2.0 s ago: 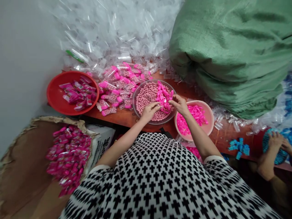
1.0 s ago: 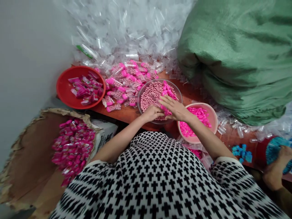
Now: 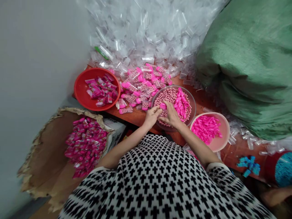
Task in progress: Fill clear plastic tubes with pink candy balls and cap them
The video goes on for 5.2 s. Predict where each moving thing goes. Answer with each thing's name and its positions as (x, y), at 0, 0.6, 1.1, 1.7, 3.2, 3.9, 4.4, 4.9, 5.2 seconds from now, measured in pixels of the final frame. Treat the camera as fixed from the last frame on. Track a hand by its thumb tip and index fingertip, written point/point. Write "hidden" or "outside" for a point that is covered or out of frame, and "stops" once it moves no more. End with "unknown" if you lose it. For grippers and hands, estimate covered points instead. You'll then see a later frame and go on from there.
clear plastic candy tube: (158, 109) (155, 109) (152, 110) (154, 109) (124, 79) hidden hidden hidden hidden
pink plastic cap: (163, 106) (159, 107) (156, 107) (157, 105) (125, 74) hidden hidden hidden hidden
clear plastic candy tube: hidden hidden hidden hidden (170, 102) (166, 107) (170, 111) (161, 109) (162, 108)
left hand: (164, 109)/(164, 107) (159, 109)/(158, 110) (156, 108)/(155, 110) (159, 110)/(160, 106) (132, 77)/(127, 70) (168, 111)/(168, 107) (170, 113)/(169, 109) (165, 111)/(163, 107) (166, 110)/(164, 105)
right hand: (157, 117)/(162, 101) (154, 121)/(157, 102) (149, 116)/(156, 102) (158, 106)/(155, 102) (169, 103)/(168, 99) (168, 112)/(166, 106) (171, 114)/(170, 111) (172, 116)/(171, 112) (188, 105)/(187, 102)

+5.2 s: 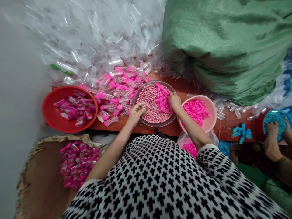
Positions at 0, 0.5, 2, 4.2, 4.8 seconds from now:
clear plastic candy tube: (142, 108) (154, 105) (153, 107) (97, 88) hidden
pink plastic cap: hidden (161, 103) hidden (101, 82) hidden
left hand: (146, 108)/(145, 104) (159, 106)/(157, 104) (156, 109)/(157, 104) (103, 86)/(103, 81) (159, 116)/(160, 108)
right hand: (170, 96)/(169, 93) (161, 106)/(160, 101) unknown

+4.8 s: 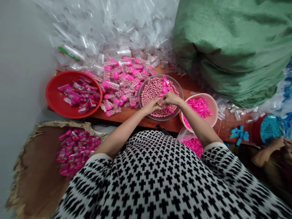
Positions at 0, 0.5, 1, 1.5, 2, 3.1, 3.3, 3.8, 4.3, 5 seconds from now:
clear plastic candy tube: (160, 101) (160, 102) (161, 102) (157, 103) (162, 104) (159, 104) (158, 102) (155, 105) (148, 102) (142, 92)
pink plastic cap: hidden hidden hidden hidden (177, 102) (166, 99) (166, 99) (162, 103) (154, 97) (148, 87)
left hand: (163, 109)/(165, 101) (164, 104)/(161, 101) (165, 103)/(165, 100) (159, 108)/(159, 109) (165, 106)/(166, 104) (162, 101)/(163, 97) (161, 100)/(163, 96) (158, 104)/(159, 102) (150, 100)/(151, 97) (143, 91)/(144, 87)
right hand: (158, 105)/(162, 104) (167, 108)/(168, 103) (172, 100)/(170, 93) (169, 107)/(168, 103) (176, 105)/(176, 100) (172, 102)/(166, 93) (175, 106)/(167, 97) (161, 100)/(157, 104) (156, 91)/(151, 98) (163, 85)/(156, 91)

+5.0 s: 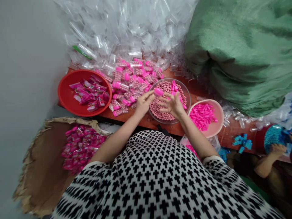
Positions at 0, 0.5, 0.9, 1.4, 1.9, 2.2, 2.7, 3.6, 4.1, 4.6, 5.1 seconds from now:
clear plastic candy tube: (152, 96) (139, 84) hidden hidden hidden hidden hidden hidden hidden hidden hidden
pink plastic cap: (158, 91) (143, 81) hidden hidden hidden hidden hidden hidden hidden hidden hidden
clear plastic candy tube: hidden (167, 102) (166, 102) (161, 108) (162, 108) (163, 107) (160, 108) (161, 108) (151, 86) (128, 63) hidden
pink plastic cap: hidden hidden hidden hidden (169, 107) (172, 102) (165, 107) (166, 106) (156, 83) (132, 63) hidden
clear plastic candy tube: hidden hidden hidden hidden hidden hidden hidden hidden hidden (163, 60) (165, 77)
left hand: (154, 95)/(154, 91) (144, 85)/(142, 78) (165, 103)/(166, 100) (165, 107)/(163, 103) (166, 109)/(165, 105) (167, 109)/(166, 104) (164, 107)/(164, 105) (165, 108)/(165, 105) (153, 85)/(153, 82) (136, 67)/(134, 62) (167, 73)/(166, 71)
right hand: (174, 91)/(166, 95) (165, 105)/(168, 100) (167, 104)/(166, 101) (169, 110)/(169, 109) (169, 111)/(168, 106) (171, 106)/(171, 100) (165, 110)/(165, 109) (166, 105)/(165, 107) (163, 78)/(158, 80) (164, 65)/(161, 65) (167, 78)/(164, 82)

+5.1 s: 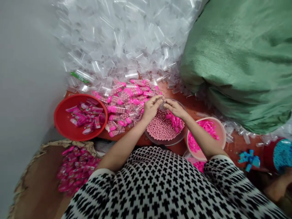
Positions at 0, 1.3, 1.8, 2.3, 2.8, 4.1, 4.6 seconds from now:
clear plastic candy tube: (161, 103) (140, 132) (151, 110) (149, 104) (154, 115) (158, 121) (159, 123)
clear plastic tube piece: hidden (166, 133) (169, 86) hidden hidden hidden hidden
clear plastic tube piece: hidden hidden hidden (164, 87) (166, 114) (169, 131) (162, 123)
left hand: (163, 100)/(163, 96) (156, 133)/(154, 126) (160, 111)/(156, 106) (158, 104)/(152, 101) (163, 118)/(158, 111) (162, 124)/(164, 119) (162, 118)/(161, 118)
right hand: (163, 106)/(161, 107) (170, 134)/(164, 130) (169, 90)/(168, 86) (164, 92)/(164, 86) (166, 119)/(162, 109) (167, 134)/(168, 126) (159, 126)/(160, 118)

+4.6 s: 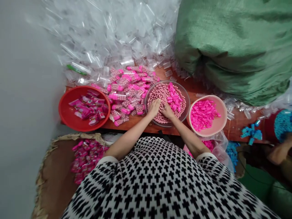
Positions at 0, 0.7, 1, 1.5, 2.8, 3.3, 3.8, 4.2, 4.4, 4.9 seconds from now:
clear plastic candy tube: (159, 105) (161, 107) (160, 106) (158, 105) (164, 104) (165, 105) (166, 105) (166, 110) (168, 112) (167, 113)
clear plastic tube piece: (162, 106) (164, 106) (165, 104) (170, 104) hidden hidden hidden hidden hidden hidden
pink plastic cap: hidden hidden hidden hidden hidden hidden (178, 100) (172, 108) (174, 110) (175, 110)
left hand: (161, 99)/(161, 100) (165, 108)/(164, 107) (164, 107)/(163, 104) (162, 106)/(160, 103) (167, 107)/(166, 101) (168, 106)/(166, 100) (168, 107)/(167, 101) (172, 111)/(171, 106) (173, 112)/(173, 109) (171, 112)/(172, 107)
right hand: (160, 109)/(160, 102) (160, 107)/(161, 97) (161, 109)/(162, 97) (169, 108)/(169, 99) (177, 112)/(177, 109) (180, 112)/(179, 113) (180, 105)/(177, 98) (174, 111)/(172, 108) (175, 113)/(173, 110) (181, 111)/(174, 106)

